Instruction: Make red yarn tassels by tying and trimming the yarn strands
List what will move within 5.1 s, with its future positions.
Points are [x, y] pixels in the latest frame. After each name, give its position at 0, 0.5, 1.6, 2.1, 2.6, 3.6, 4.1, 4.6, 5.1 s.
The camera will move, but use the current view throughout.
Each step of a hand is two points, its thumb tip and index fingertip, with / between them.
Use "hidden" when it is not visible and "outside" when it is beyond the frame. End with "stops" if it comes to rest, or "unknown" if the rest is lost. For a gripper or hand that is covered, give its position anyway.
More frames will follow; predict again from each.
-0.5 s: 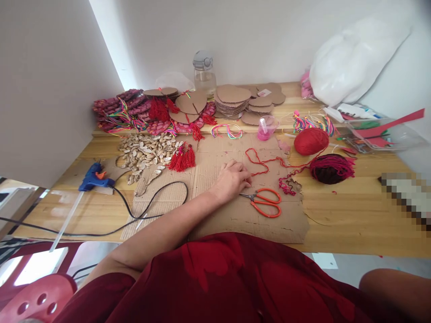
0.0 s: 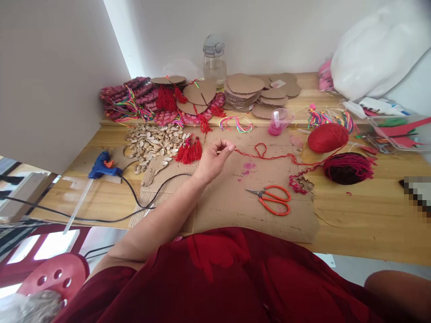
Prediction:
long red yarn strand: [260, 156] [257, 156] [242, 154] [243, 154] [243, 157] stops
left hand: [234, 146]/[232, 150] [227, 147]/[223, 150] [239, 154]/[237, 161] [231, 148]/[234, 149] [245, 162]/[241, 156] [239, 156]/[241, 160] [244, 165]/[246, 158] [239, 159]/[238, 163] [240, 154]/[239, 162]

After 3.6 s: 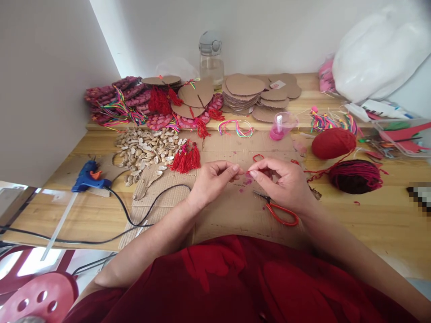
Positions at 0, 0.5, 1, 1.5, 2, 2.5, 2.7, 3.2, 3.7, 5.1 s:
long red yarn strand: [246, 171] [249, 172] [248, 172] [247, 171] [245, 172] [248, 175] [246, 175] [244, 179] [247, 177] [247, 181]
left hand: [242, 167]/[244, 171] [248, 177]/[250, 170] [242, 171]/[241, 174] [243, 165]/[242, 173] [244, 165]/[240, 178] [250, 175]/[248, 180] [249, 177]/[246, 182] [247, 182]/[245, 185] [244, 172]/[241, 180] [249, 185]/[247, 186]
right hand: [253, 172]/[250, 174] [249, 175]/[249, 178] [251, 174]/[250, 177] [257, 172]/[253, 173] [255, 173]/[247, 173] [256, 174]/[246, 176] [252, 175]/[244, 175] [252, 178]/[247, 180] stops

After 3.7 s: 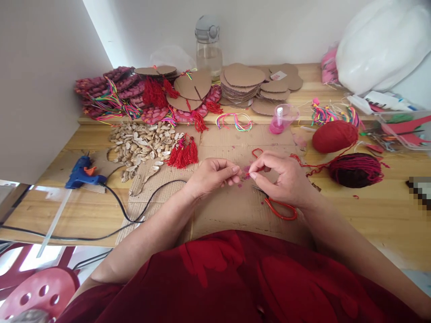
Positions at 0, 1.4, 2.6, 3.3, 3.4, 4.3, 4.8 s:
left hand: [243, 167]/[240, 175] [248, 180]/[246, 181] [245, 183]/[244, 184] [246, 178]/[247, 181] [247, 179]/[246, 182] [246, 178]/[245, 181] [245, 178]/[243, 179]

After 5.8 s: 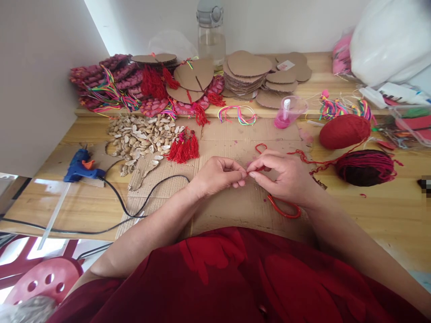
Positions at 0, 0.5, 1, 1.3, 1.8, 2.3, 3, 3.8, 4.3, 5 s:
long red yarn strand: [248, 172] [249, 173] [248, 175] [249, 171] [237, 138] [224, 131] [230, 172] [239, 176] [252, 180] [259, 177]
left hand: [249, 175]/[248, 179] [251, 175]/[250, 178] [250, 178]/[248, 180] [249, 174]/[247, 175] [195, 128]/[191, 128] [51, 112]/[10, 115] [215, 173]/[215, 179] [236, 150]/[233, 151] [253, 176]/[249, 175] [262, 189]/[255, 186]
right hand: [255, 172]/[251, 175] [256, 173]/[252, 176] [255, 173]/[251, 176] [255, 169]/[250, 172] [266, 151]/[261, 155] [300, 147]/[295, 150] [231, 178]/[226, 184] [250, 190]/[255, 206] [266, 179]/[260, 192] [269, 153]/[265, 167]

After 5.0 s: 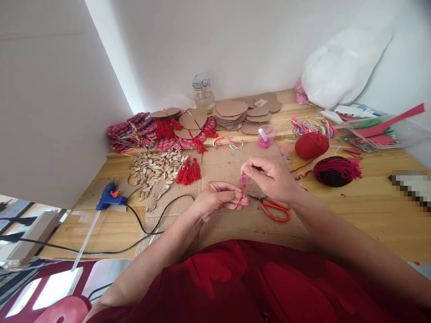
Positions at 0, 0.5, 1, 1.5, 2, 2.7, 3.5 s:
long red yarn strand: [242, 186] [234, 182] [235, 182] [245, 182] [241, 183] [225, 174] [239, 186]
left hand: [244, 195]/[242, 194] [233, 176]/[235, 178] [234, 178]/[234, 181] [248, 197]/[247, 197] [244, 190]/[243, 190] [211, 157]/[213, 158] [238, 188]/[239, 190]
right hand: [245, 168]/[246, 178] [239, 172]/[241, 181] [240, 173]/[241, 181] [244, 166]/[242, 175] [240, 173]/[244, 182] [233, 185]/[241, 193] [242, 178]/[243, 187]

